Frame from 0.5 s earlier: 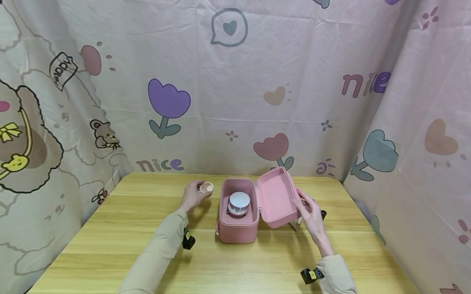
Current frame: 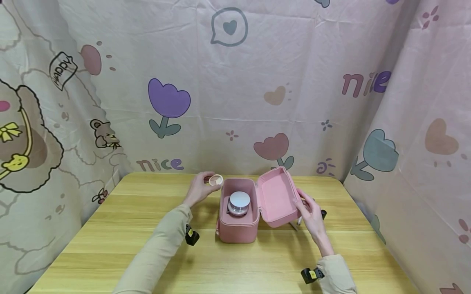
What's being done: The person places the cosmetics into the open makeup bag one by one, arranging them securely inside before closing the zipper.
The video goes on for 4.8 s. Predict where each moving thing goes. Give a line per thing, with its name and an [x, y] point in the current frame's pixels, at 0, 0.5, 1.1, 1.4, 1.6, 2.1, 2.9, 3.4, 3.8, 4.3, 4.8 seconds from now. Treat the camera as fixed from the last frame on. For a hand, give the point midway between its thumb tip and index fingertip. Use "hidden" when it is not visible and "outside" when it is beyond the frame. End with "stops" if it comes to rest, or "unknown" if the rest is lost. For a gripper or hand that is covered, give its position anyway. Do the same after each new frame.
small beige cosmetic jar: [216, 181] [230, 183] [237, 186] [239, 188] [239, 189] [239, 195] stops
left hand: [212, 182] [226, 183] [234, 187] [237, 189] [237, 190] [236, 188] [227, 186] [209, 190] [195, 196] [181, 214] [177, 226]

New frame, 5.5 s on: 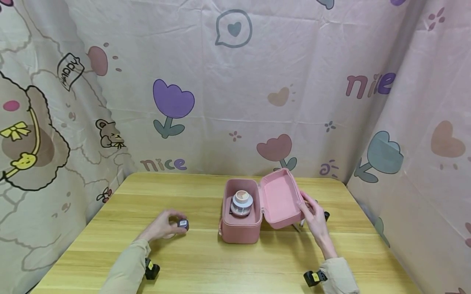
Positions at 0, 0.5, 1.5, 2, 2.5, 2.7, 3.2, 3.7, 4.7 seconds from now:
small dark purple jar: [183, 225] [186, 221] [199, 210] [213, 203] [227, 199] [231, 199] [243, 200] [249, 203] [252, 212]
left hand: [179, 229] [182, 224] [197, 212] [211, 205] [226, 202] [230, 201] [241, 202] [247, 206] [250, 215]

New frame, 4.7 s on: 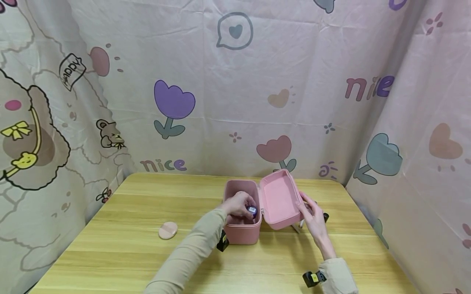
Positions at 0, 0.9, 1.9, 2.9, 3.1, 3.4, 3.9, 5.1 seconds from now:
left hand: [249, 216] [249, 212] [230, 196] [176, 208] [168, 214] [165, 221] [166, 226] [169, 226]

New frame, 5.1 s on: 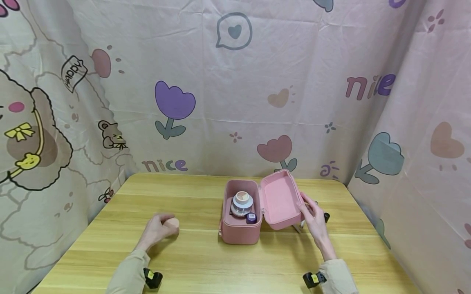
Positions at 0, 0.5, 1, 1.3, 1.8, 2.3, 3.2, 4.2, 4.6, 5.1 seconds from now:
round pink powder puff: [171, 225] [178, 218] [189, 209] [198, 202] [214, 194] [228, 189] [240, 189] [229, 196] stops
left hand: [170, 226] [175, 218] [188, 210] [197, 203] [214, 195] [228, 190] [242, 190] [232, 185] [223, 187] [219, 191]

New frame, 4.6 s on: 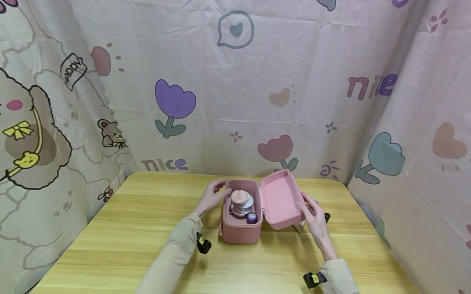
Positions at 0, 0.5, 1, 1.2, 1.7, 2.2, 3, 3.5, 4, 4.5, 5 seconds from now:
pink makeup bag: [257, 209] [256, 209] [257, 209] [257, 209] [255, 208] [253, 207] [250, 206] [250, 206] [250, 206] [249, 205] [246, 205]
left hand: [223, 187] [220, 191] [221, 192] [220, 193] [216, 195] [213, 196] [209, 199] [209, 200] [210, 200] [210, 201] [208, 203]
right hand: [297, 199] [297, 199] [297, 198] [296, 195] [294, 190] [291, 186] [290, 180] [280, 209] [258, 221] [259, 220] [262, 217]

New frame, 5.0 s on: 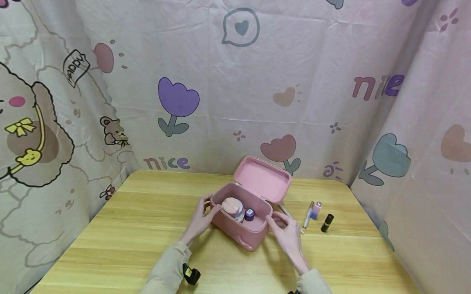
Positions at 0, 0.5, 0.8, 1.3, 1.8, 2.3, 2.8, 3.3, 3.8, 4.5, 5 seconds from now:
pink makeup bag: [249, 205] [247, 203] [246, 203] [245, 203] [244, 203] [244, 203] [243, 204] [242, 204] stops
left hand: [210, 202] [207, 207] [207, 209] [210, 210] [210, 202] [214, 203] [214, 206] [215, 209] [212, 208] [195, 176] [195, 179]
right hand: [265, 217] [269, 212] [271, 209] [273, 203] [272, 201] [274, 209] [273, 209] [272, 208] [270, 209] [269, 208] [270, 205]

